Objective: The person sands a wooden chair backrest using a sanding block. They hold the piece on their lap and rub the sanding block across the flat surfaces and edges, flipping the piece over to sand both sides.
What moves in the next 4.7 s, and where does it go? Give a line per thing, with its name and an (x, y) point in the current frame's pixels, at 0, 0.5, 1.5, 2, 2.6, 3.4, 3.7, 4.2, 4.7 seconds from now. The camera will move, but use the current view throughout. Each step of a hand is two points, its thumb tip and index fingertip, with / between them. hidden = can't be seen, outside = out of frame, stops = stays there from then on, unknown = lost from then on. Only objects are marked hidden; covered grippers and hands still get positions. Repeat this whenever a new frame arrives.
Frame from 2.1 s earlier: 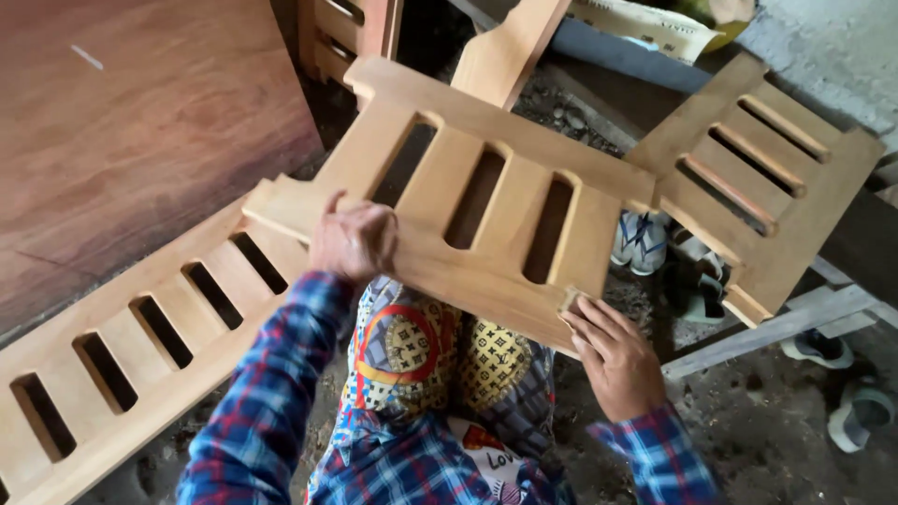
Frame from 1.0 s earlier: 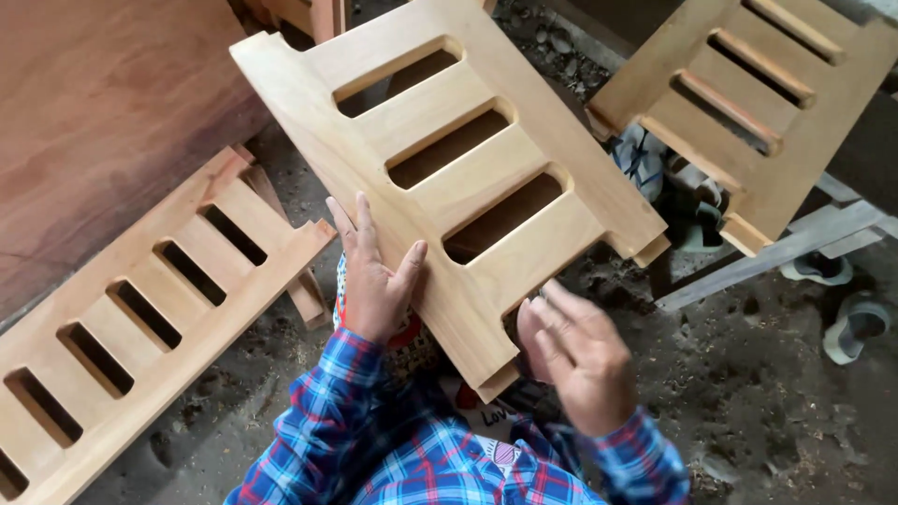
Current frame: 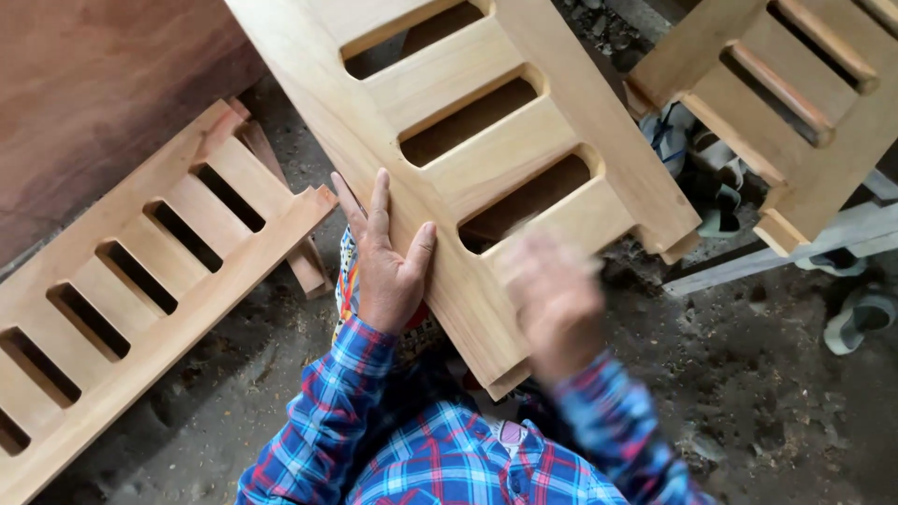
wooden chair backrest with three slots: (469, 119) (469, 121) (472, 116) (486, 118) (487, 113) (493, 110) (486, 113) (492, 111) (494, 111)
brown sandpaper sanding block: (547, 255) (614, 192) (678, 184) (653, 278) (596, 215) (579, 255) (570, 115) (593, 278) (603, 115)
left hand: (433, 229)/(383, 170) (431, 227)/(381, 173) (425, 224)/(372, 171) (382, 177)/(337, 127) (419, 208)/(401, 127) (415, 199)/(400, 106) (414, 199)/(406, 107) stops
right hand: (513, 273)/(509, 256) (589, 212)/(590, 190) (679, 184)/(676, 175) (652, 292)/(652, 260) (607, 242)/(588, 219) (580, 286)/(573, 258) (577, 142)/(566, 123) (592, 313)/(582, 287) (605, 149)/(606, 121)

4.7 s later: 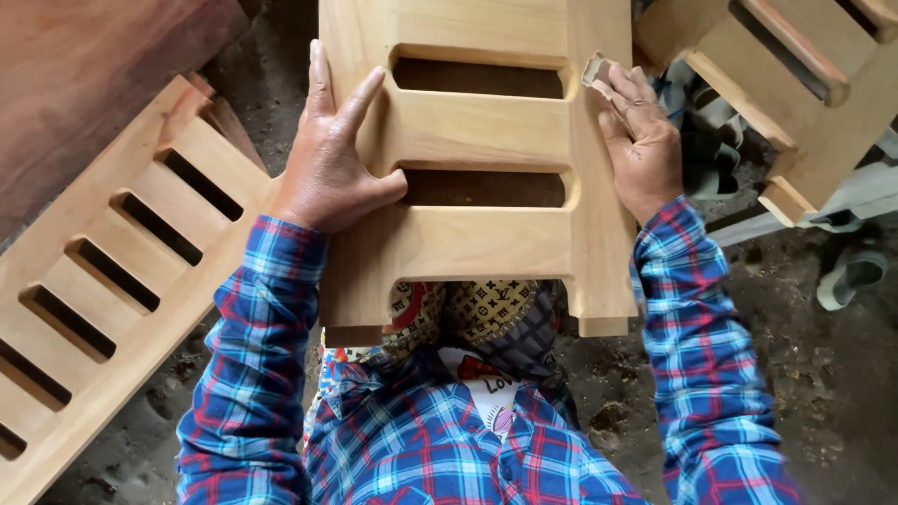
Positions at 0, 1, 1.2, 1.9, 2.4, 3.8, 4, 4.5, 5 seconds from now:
wooden chair backrest with three slots: (480, 74) (462, 120) (459, 122) (456, 107) (451, 114) (436, 202) (436, 202) (447, 152) (447, 145)
brown sandpaper sanding block: (599, 74) (585, 44) outside (569, 85) outside (370, 350) (292, 321) (338, 201) (338, 168)
left hand: (396, 176)/(384, 72) (370, 223)/(363, 113) (369, 224)/(361, 115) (368, 216)/(363, 110) (368, 221)/(361, 116) (370, 372)/(383, 341) (274, 344)/(286, 303) (347, 234)/(356, 203) (341, 187)/(357, 166)
right hand: (602, 113)/(602, 82) (592, 81)/(574, 49) outside (585, 120)/(561, 89) outside (593, 344)/(593, 273) (602, 273)/(635, 227) (585, 258)/(581, 231) (590, 255)/(591, 218)

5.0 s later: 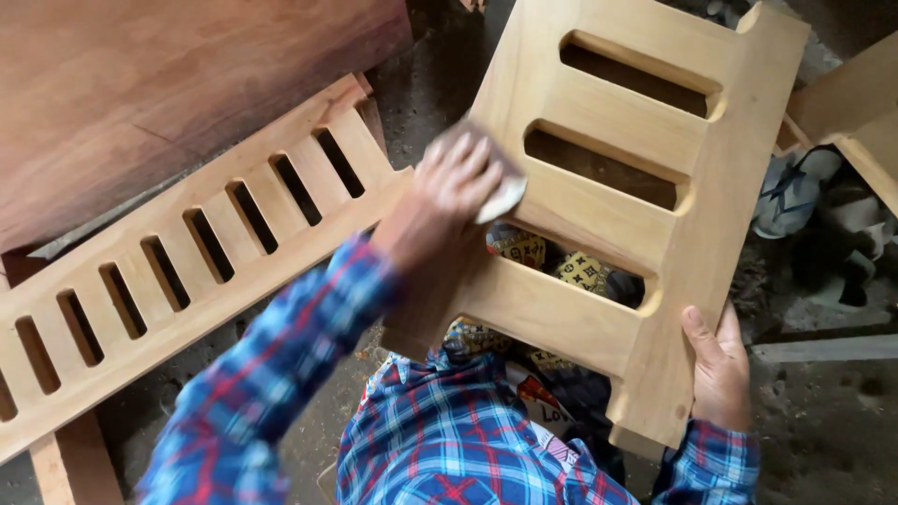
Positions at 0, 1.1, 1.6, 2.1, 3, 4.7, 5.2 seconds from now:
wooden chair backrest with three slots: (603, 167) (632, 153) (637, 168) (651, 181) (629, 187) outside (829, 118)
brown sandpaper sanding block: (481, 171) outside (436, 320) (506, 99) (414, 205) (594, 314) (632, 320)
left hand: (479, 187)/(497, 173) (575, 32)/(568, 6) (442, 367)/(457, 320) (512, 135)/(520, 98) (418, 224)/(417, 210) (601, 336)/(624, 327) (638, 312)/(647, 351)
right hand: (694, 311)/(700, 278) (706, 317)/(737, 279) (708, 313)/(738, 268) (696, 317)/(733, 279) (673, 300)/(673, 283) unknown

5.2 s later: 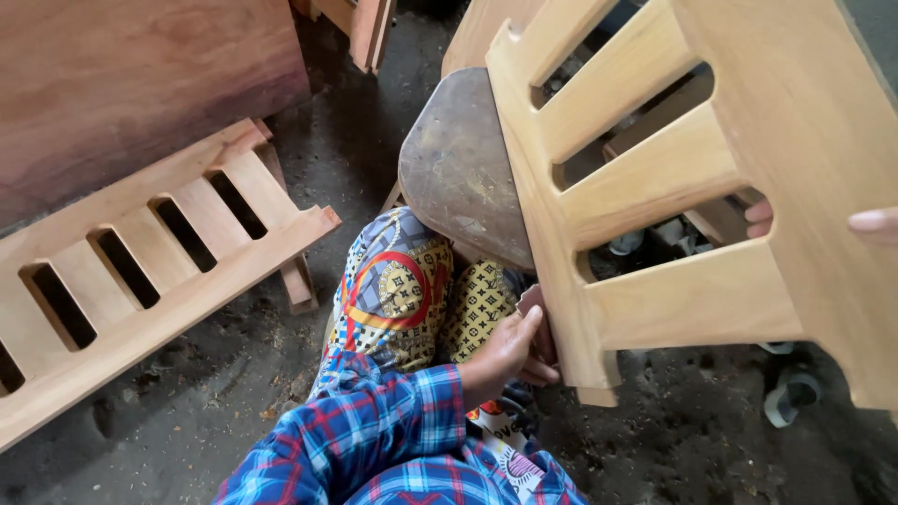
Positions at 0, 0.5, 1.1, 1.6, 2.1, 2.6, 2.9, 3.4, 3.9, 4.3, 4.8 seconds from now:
wooden chair backrest with three slots: (631, 129) (611, 153) (501, 174) (512, 173) (512, 176) (508, 176) (509, 178) (512, 177) (523, 170) (527, 170) (511, 174)
brown sandpaper sanding block: (533, 316) (468, 326) (434, 358) (399, 285) (382, 180) (576, 292) (421, 206) (559, 299) (316, 165) (313, 167) (524, 284)
left hand: (537, 307)/(548, 341) (455, 309)/(453, 338) (423, 344)/(429, 366) (406, 287)/(383, 312) (392, 211)/(405, 182) (598, 340)/(610, 312) (437, 218)/(441, 215) (573, 343)/(595, 322) (353, 185)/(354, 161) (352, 188)/(352, 163) (538, 332)/(561, 300)

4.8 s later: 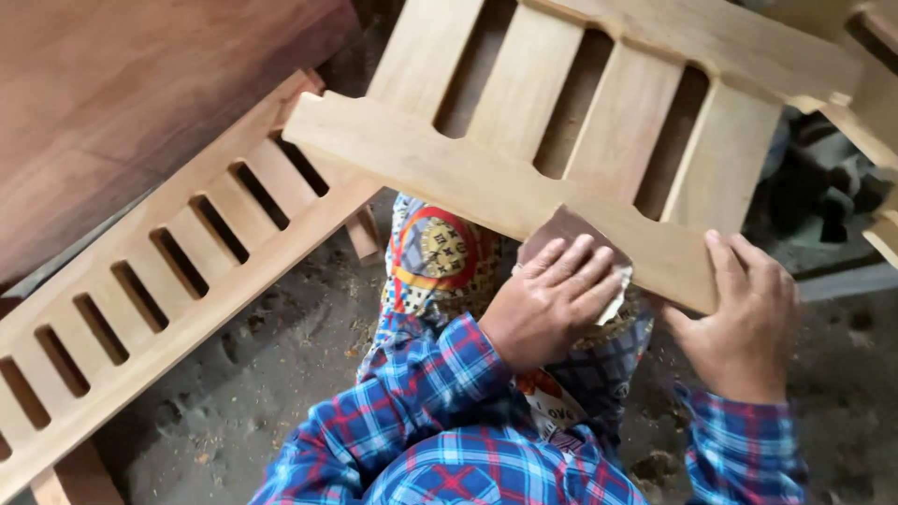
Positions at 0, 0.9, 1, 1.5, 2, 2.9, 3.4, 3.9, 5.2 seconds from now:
brown sandpaper sanding block: (575, 255) (369, 126) (359, 127) (366, 121) (573, 234) (307, 125) (403, 164) (525, 248) (565, 226)
left hand: (591, 314)/(623, 277) (404, 148)/(415, 128) (404, 149)/(402, 114) (400, 132)/(414, 122) (580, 273)/(614, 256) (349, 144)/(352, 119) (436, 167)/(445, 170) (545, 303)/(570, 272) (562, 237)/(581, 220)
right hand: (658, 303)/(713, 237) (637, 313)/(702, 249) (638, 313)/(701, 247) (637, 318)/(699, 252) (645, 314)/(699, 247) (648, 312)/(705, 248) (645, 310)/(703, 246) (643, 316)/(698, 248) (649, 314)/(700, 242)

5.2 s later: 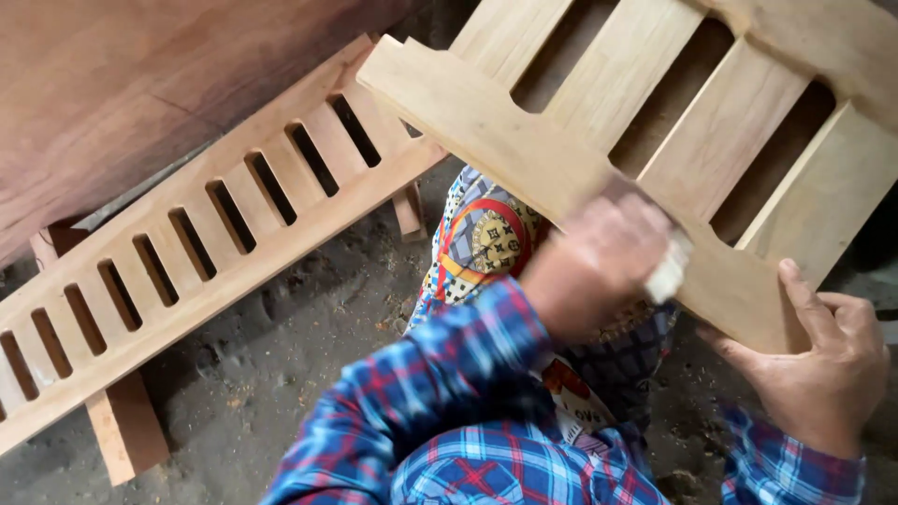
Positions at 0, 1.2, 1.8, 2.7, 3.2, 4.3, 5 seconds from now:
brown sandpaper sanding block: (643, 231) (396, 57) (413, 81) (405, 83) (478, 97) (615, 215) (628, 233)
left hand: (637, 243)/(662, 227) (437, 75)/(440, 56) (437, 92)/(454, 94) (437, 104)/(454, 75) (496, 110)/(515, 113) (623, 234)/(639, 208) (620, 270)/(651, 227)

